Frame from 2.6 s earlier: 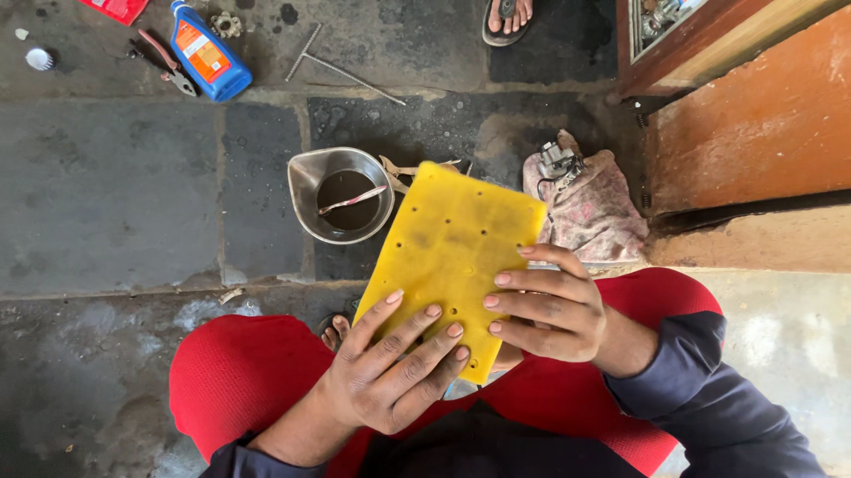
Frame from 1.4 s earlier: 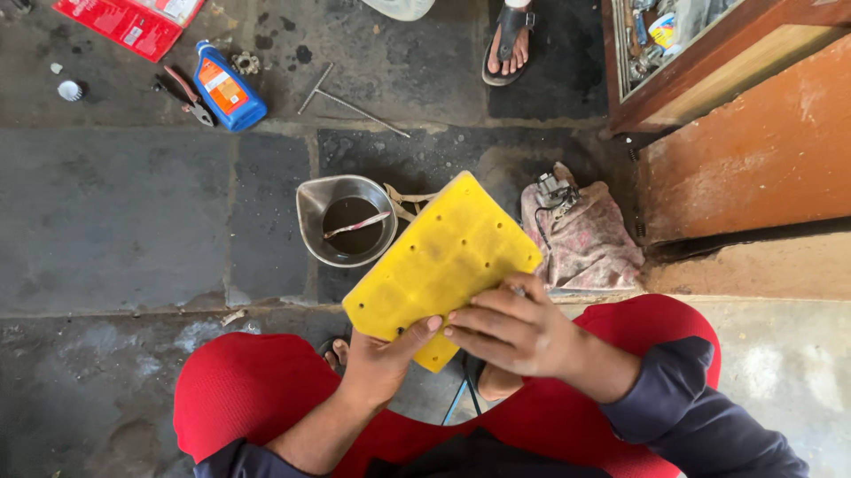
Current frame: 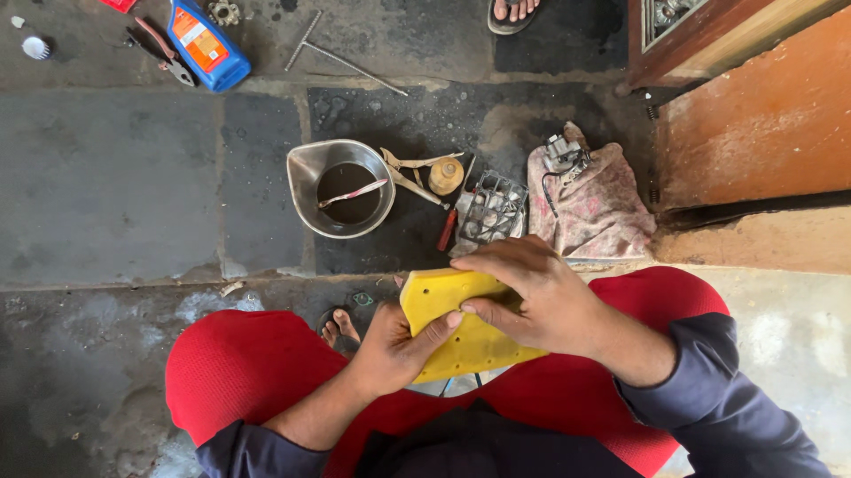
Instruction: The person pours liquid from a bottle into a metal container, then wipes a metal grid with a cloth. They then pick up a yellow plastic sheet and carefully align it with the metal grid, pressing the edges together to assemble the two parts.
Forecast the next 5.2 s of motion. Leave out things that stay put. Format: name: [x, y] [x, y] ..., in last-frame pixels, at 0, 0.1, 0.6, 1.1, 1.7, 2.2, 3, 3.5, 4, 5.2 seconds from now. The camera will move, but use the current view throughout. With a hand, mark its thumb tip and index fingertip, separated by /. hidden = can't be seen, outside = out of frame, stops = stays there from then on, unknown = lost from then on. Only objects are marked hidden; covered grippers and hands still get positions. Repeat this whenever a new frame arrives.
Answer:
yellow perforated sheet: [468, 325] [468, 326] [474, 325] [456, 313] [465, 308] [477, 346] [480, 337] [445, 287] [435, 293] [430, 288]
left hand: [454, 319]/[460, 314] [453, 320]/[460, 315] [454, 321]/[459, 316] [447, 301]/[447, 292] [432, 289]/[432, 265] [456, 323]/[463, 313] [457, 331]/[452, 331] [450, 304]/[446, 277] [447, 305]/[446, 283] [442, 301]/[442, 280]
right hand: [468, 311]/[459, 262] [471, 313]/[460, 264] [478, 289]/[472, 267] [466, 286]/[463, 270] [493, 270]/[485, 258] [478, 315]/[473, 297] [473, 306]/[474, 255] [468, 294]/[477, 219] [464, 304]/[458, 241] [473, 289]/[466, 255]

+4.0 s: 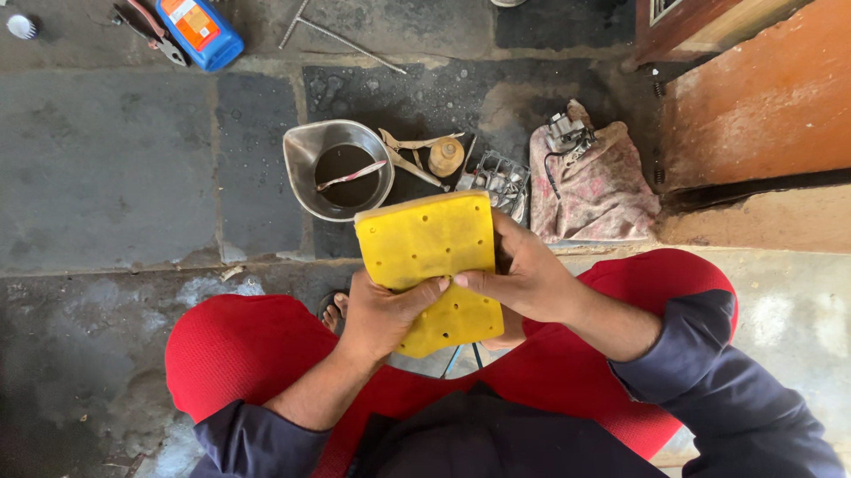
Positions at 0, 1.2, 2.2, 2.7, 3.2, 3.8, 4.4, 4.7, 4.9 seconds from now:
yellow perforated sheet: [431, 271] [427, 267] [422, 271] [429, 269] [424, 270] [423, 274] [441, 283] [448, 279] [455, 287]
left hand: [443, 283]/[443, 261] [439, 279]/[439, 258] [432, 285]/[430, 257] [424, 274]/[426, 251] [418, 262]/[421, 246] [430, 269]/[427, 245] [437, 274]/[442, 259] [412, 266]/[431, 258] [423, 271]/[440, 265]
right hand: [461, 282]/[454, 218] [470, 267]/[463, 232] [481, 267]/[478, 250] [476, 266]/[474, 239] [472, 253]/[472, 230] [467, 267]/[466, 235] [473, 259]/[495, 248] [481, 251]/[494, 229] [475, 267]/[480, 236]

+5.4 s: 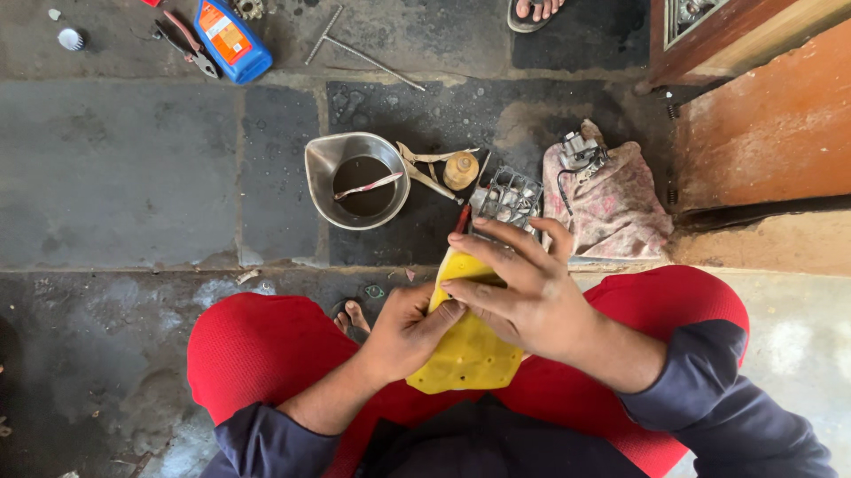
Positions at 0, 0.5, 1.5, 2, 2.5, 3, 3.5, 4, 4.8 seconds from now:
yellow perforated sheet: [468, 325] [472, 323] [468, 333] [465, 316] [467, 314] [469, 315] [461, 310] [455, 317] [464, 308]
left hand: [460, 304]/[468, 304] [459, 309]/[473, 304] [483, 304]/[472, 301] [463, 283]/[468, 280] [463, 276]/[465, 270] [466, 272]/[464, 270] [453, 269]/[456, 268] [436, 271]/[444, 270] [445, 272]/[454, 269]
right hand: [474, 303]/[451, 290] [487, 283]/[472, 249] [482, 277]/[481, 262] [492, 266]/[482, 249] [496, 269]/[485, 250] [487, 262]/[487, 251] [505, 263]/[494, 241] [500, 269]/[492, 249] [502, 282]/[495, 252]

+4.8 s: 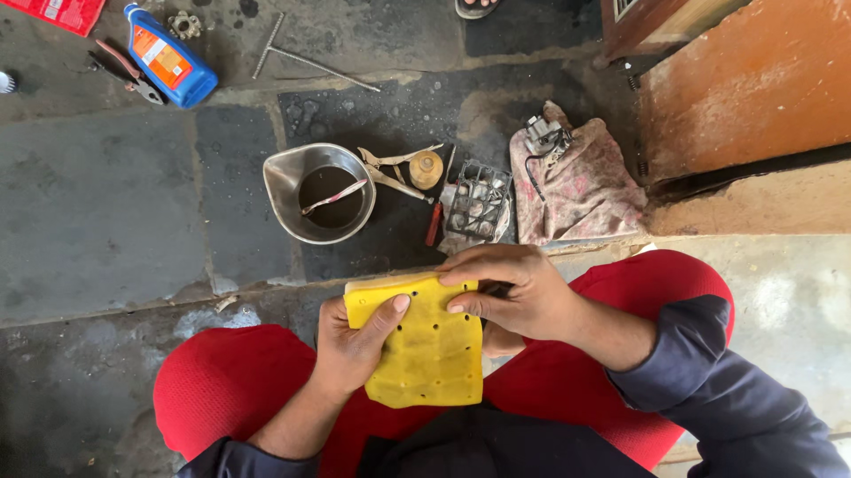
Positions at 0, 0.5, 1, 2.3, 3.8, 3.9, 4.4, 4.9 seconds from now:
yellow perforated sheet: [420, 340] [426, 340] [373, 299] [336, 290] [445, 337] [444, 335] [429, 329] [427, 329]
dark grid frame: [477, 203] [477, 203] [477, 203] [492, 151] [457, 342] [456, 338] [436, 333] [436, 337]
left hand: [399, 303]/[410, 297] [400, 308]/[411, 293] [363, 290]/[362, 261] [245, 268]/[309, 234] [393, 266]/[443, 270] [399, 274]/[441, 270] [443, 318]/[443, 282] [453, 327]/[441, 318]
right hand: [455, 309]/[443, 280] [466, 298]/[450, 280] [468, 209]/[455, 188] [475, 254]/[466, 188] [459, 296]/[427, 263] [455, 292]/[425, 260] [453, 290]/[434, 247] [442, 303]/[426, 280]

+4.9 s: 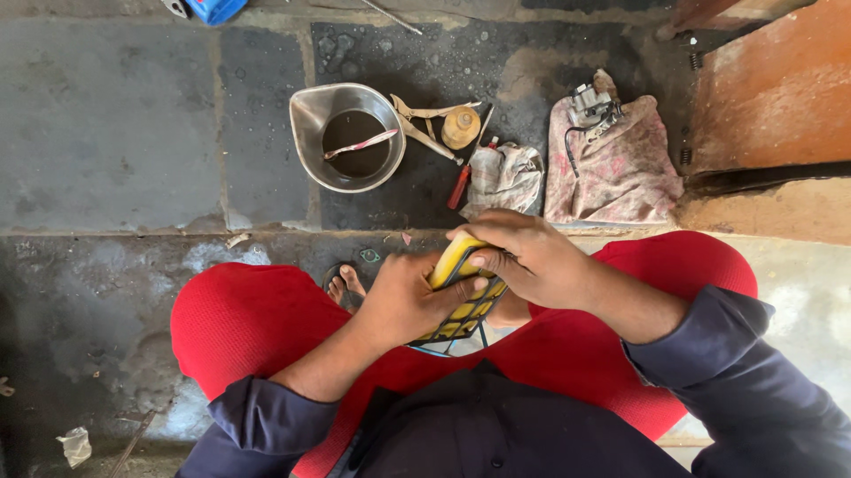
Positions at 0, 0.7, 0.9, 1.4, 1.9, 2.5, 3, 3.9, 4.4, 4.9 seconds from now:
yellow perforated sheet: [455, 285] [475, 262] [476, 264] [478, 248] [472, 268] [454, 280] [457, 272] [469, 249] [434, 243] [464, 201]
dark grid frame: [460, 295] [479, 278] [473, 286] [472, 269] [474, 294] [463, 302] [464, 289] [468, 274] [437, 256] [481, 218]
left hand: [482, 286]/[469, 276] [473, 277]/[464, 265] [471, 277]/[458, 272] [469, 271]/[463, 244] [468, 285]/[456, 268] [449, 293]/[443, 283] [452, 287]/[447, 269] [457, 261]/[460, 238] [426, 248]/[416, 230] [452, 204]/[436, 185]
right hand: [474, 261]/[459, 235] [488, 247]/[490, 239] [482, 256]/[478, 248] [494, 248]/[495, 241] [488, 267]/[484, 251] [482, 283]/[474, 267] [493, 298]/[472, 261] [486, 262]/[476, 246] [625, 281]/[642, 242] [604, 454]/[597, 428]

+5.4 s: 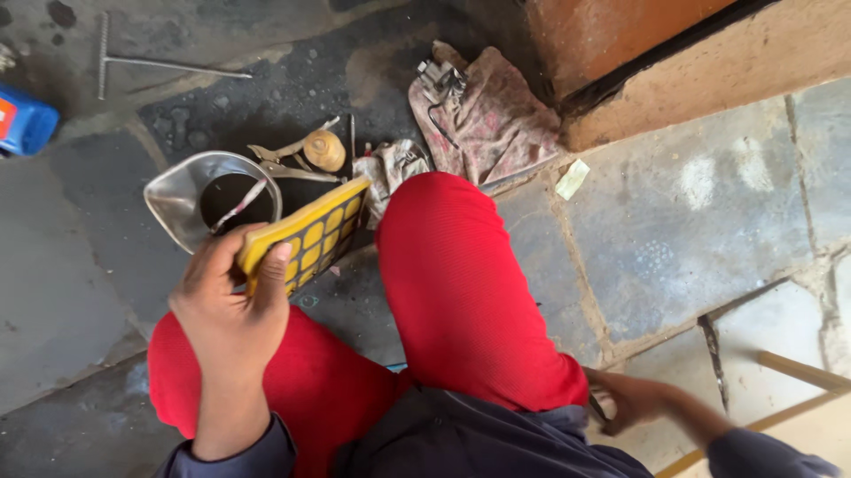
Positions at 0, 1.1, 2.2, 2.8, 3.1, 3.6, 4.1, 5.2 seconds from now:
yellow perforated sheet: [303, 234] [312, 246] [319, 255] [325, 260] [320, 257] [320, 258] [320, 252] [306, 262]
dark grid frame: [314, 246] [323, 259] [327, 267] [333, 271] [331, 266] [332, 266] [331, 259] [316, 268]
black smartphone: [597, 406] [592, 337] [581, 344] [587, 339] [597, 336] [603, 336] [579, 295] [564, 249]
left hand: [284, 240]/[264, 233] [294, 254]/[274, 243] [304, 260]/[284, 253] [310, 266]/[288, 256] [312, 265]/[293, 259] [317, 263]/[295, 254] [310, 257]/[292, 254] [296, 267]/[274, 264]
right hand: [588, 425]/[555, 370] [615, 320]/[566, 319] [603, 327]/[577, 335] [609, 323]/[560, 321] [617, 321]/[569, 319] [626, 321]/[601, 325] [595, 280]/[563, 281] [579, 233]/[543, 232]

